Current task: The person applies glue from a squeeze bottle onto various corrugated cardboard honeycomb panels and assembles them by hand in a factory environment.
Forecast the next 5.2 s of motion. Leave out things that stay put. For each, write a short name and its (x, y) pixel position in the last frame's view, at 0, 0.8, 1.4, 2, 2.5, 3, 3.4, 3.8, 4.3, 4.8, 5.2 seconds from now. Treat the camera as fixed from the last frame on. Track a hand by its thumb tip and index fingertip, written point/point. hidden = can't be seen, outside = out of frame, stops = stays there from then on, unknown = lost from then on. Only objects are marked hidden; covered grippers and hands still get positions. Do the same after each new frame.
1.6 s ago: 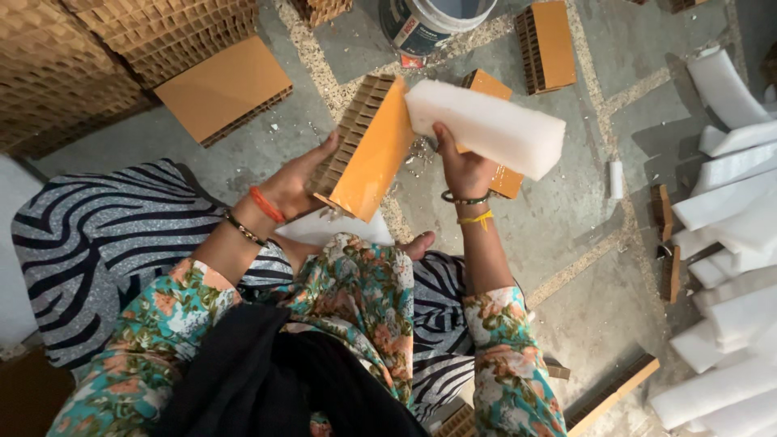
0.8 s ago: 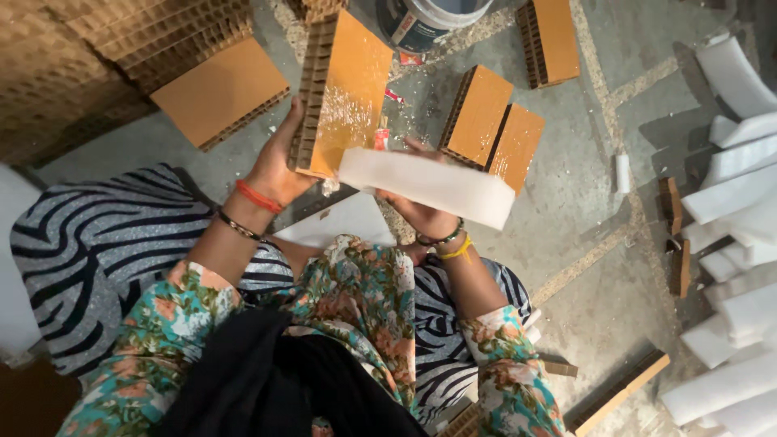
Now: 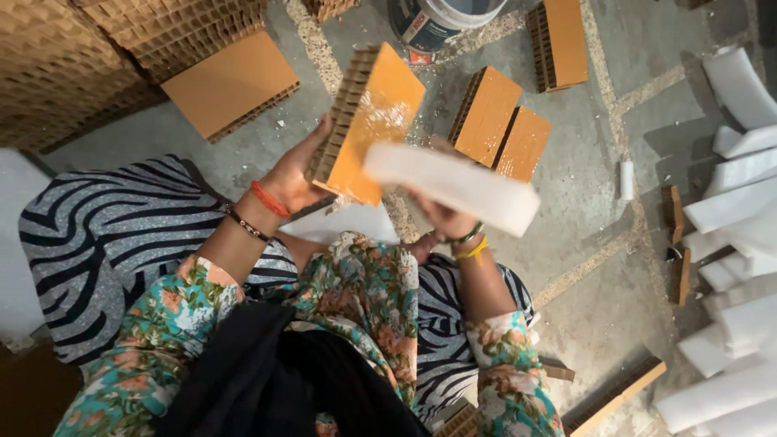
thick honeycomb cardboard block: (368, 123) (321, 67) (293, 68) (302, 72) (333, 90) (322, 106) (317, 107) (295, 90) (438, 117) (432, 149) (410, 150)
white foam block: (452, 186) (406, 83) (377, 74) stops
long honeycomb cardboard panel: hidden hidden hidden hidden hidden outside outside (496, 197) (426, 188) stops
left hand: (323, 118)/(365, 131) (251, 76)/(305, 63) (241, 83)/(291, 64) (258, 97)/(300, 79) (284, 115)/(318, 89) (270, 119)/(305, 91) (267, 127)/(306, 105) (242, 117)/(293, 92) (376, 114)/(404, 123) (351, 131)/(350, 130) (360, 139)/(362, 133)
right hand: (403, 182)/(419, 157) (379, 95)/(392, 84) (406, 120)/(403, 112) (340, 167)/(343, 163) (742, 337)/(719, 302) outside (643, 435)/(683, 407) (409, 176)/(391, 154) (486, 163)/(439, 123) (435, 188)/(443, 135) (412, 184)/(409, 133)

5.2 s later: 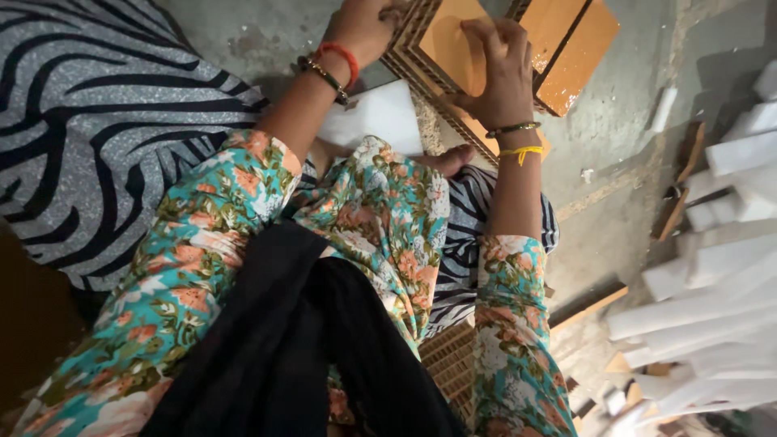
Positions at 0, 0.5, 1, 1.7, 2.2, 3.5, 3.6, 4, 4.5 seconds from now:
left hand: (395, 16)/(397, 8) (401, 23)/(411, 12) (394, 23)/(409, 19) (407, 28)/(412, 19) (408, 30)/(413, 20) (388, 81)/outside (388, 80)/outside (391, 81)/outside (395, 77)/outside
right hand: (450, 98)/(469, 26) (435, 94)/(457, 31) (438, 100)/(450, 24) (439, 101)/(450, 31) (443, 105)/(450, 33) (419, 84)/(413, 31) (419, 83)/(413, 31) (421, 81)/(412, 30) (477, 135)/(487, 64)

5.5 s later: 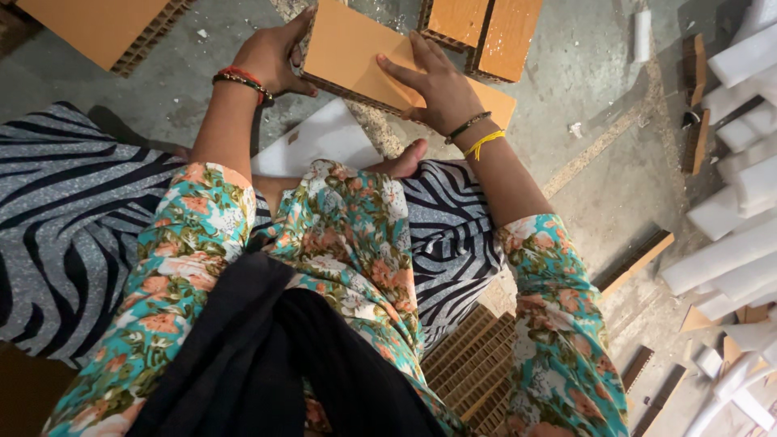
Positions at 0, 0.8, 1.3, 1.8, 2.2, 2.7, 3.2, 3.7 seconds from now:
thick honeycomb cardboard block: (362, 58) (375, 56) (374, 60) (372, 58) (364, 61) (382, 23) stops
small honeycomb cardboard block: (509, 38) (509, 38) (509, 38) (509, 38) (508, 24) (551, 14) (617, 68) (563, 54)
left hand: (309, 98)/(311, 8) (312, 96)/(314, 5) (311, 99)/(314, 5) (312, 97)/(315, 2) (310, 97)/(310, 2) (402, 56)/outside (673, 83)/outside (576, 96)/(637, 64)
right hand: (405, 118)/(378, 57) (402, 120)/(382, 45) (402, 118)/(379, 47) (399, 121)/(383, 49) (471, 68)/(555, 26) (581, 34)/(607, 34) (616, 164)/(655, 119) (521, 121)/(545, 105)

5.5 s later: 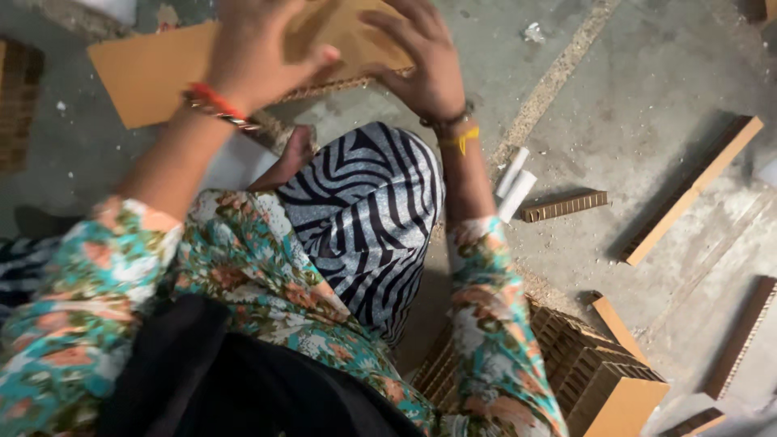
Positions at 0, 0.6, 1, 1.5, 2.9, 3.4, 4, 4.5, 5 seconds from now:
thick honeycomb cardboard block: (164, 73) (199, 69) (198, 68) (195, 70) (218, 102) (229, 70) (221, 38) outside outside
long honeycomb cardboard panel: (285, 92) (285, 92) (285, 92) (285, 92) (285, 92) (315, 83) (338, 80) outside (6, 4)
small honeycomb cardboard block: (346, 39) (359, 42) (359, 42) (359, 45) (375, 73) (384, 57) (436, 38) outside hidden
left hand: (312, 63)/(297, 7) (250, 111)/(251, 63) (249, 113)/(252, 60) (245, 114)/(251, 60) (157, 117)/(144, 51) (117, 104)/(186, 98) (98, 103)/(167, 85) outside outside
right hand: (375, 68)/(377, 17) (341, 99)/(296, 64) (347, 96)/(294, 66) (341, 100)/(293, 70) (431, 58)/(437, 12) (423, 109)/(432, 79) (470, 109)/(484, 74) (416, 53)/outside outside

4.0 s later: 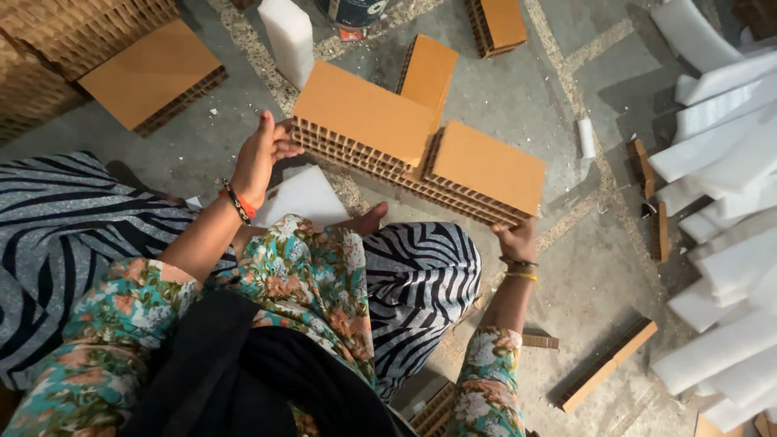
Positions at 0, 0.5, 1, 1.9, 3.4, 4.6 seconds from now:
thick honeycomb cardboard block: (362, 114) outside (328, 17) (405, 10) outside hidden
long honeycomb cardboard panel: (419, 170) (452, 80) (257, 39) (356, 46) outside hidden
small honeycomb cardboard block: (488, 170) (559, 66) hidden hidden hidden hidden
left hand: (261, 116)/(298, 125) (250, 24)/outside outside outside (313, 214)/(322, 194) (310, 219)/(321, 202)
right hand: (489, 225)/(502, 205) (504, 171)/(521, 137) (443, 3)/outside (423, 157)/(450, 87) outside outside

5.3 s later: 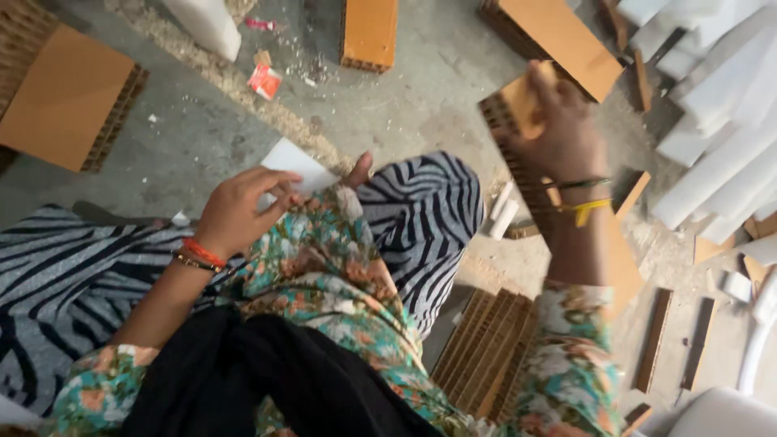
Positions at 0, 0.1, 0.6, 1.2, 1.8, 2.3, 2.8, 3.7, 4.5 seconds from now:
honeycomb cardboard block: (369, 34) (369, 34) (369, 34) (382, 5) (329, 81) (310, 58) (305, 102) (304, 103) (299, 106)
long honeycomb cardboard panel: (561, 188) (523, 166) (340, 150) (325, 130) (362, 130) stops
left hand: (294, 200)/(296, 181) (302, 196)/(300, 170) (278, 190)/(232, 122) (264, 176)/(224, 102) (289, 145)/(260, 68) (274, 126)/(258, 78) (241, 127)/(242, 111) (259, 125)/(262, 112) (240, 120)/(227, 93)
right hand: (489, 142)/(528, 65) (438, 141)/(460, 67) (334, 76)/(381, 16) (375, 39)/outside (398, 105)/(485, 8) (366, 100)/(383, 30) (302, 137)/(263, 77) (299, 141)/(258, 85) (334, 111)/(317, 50)

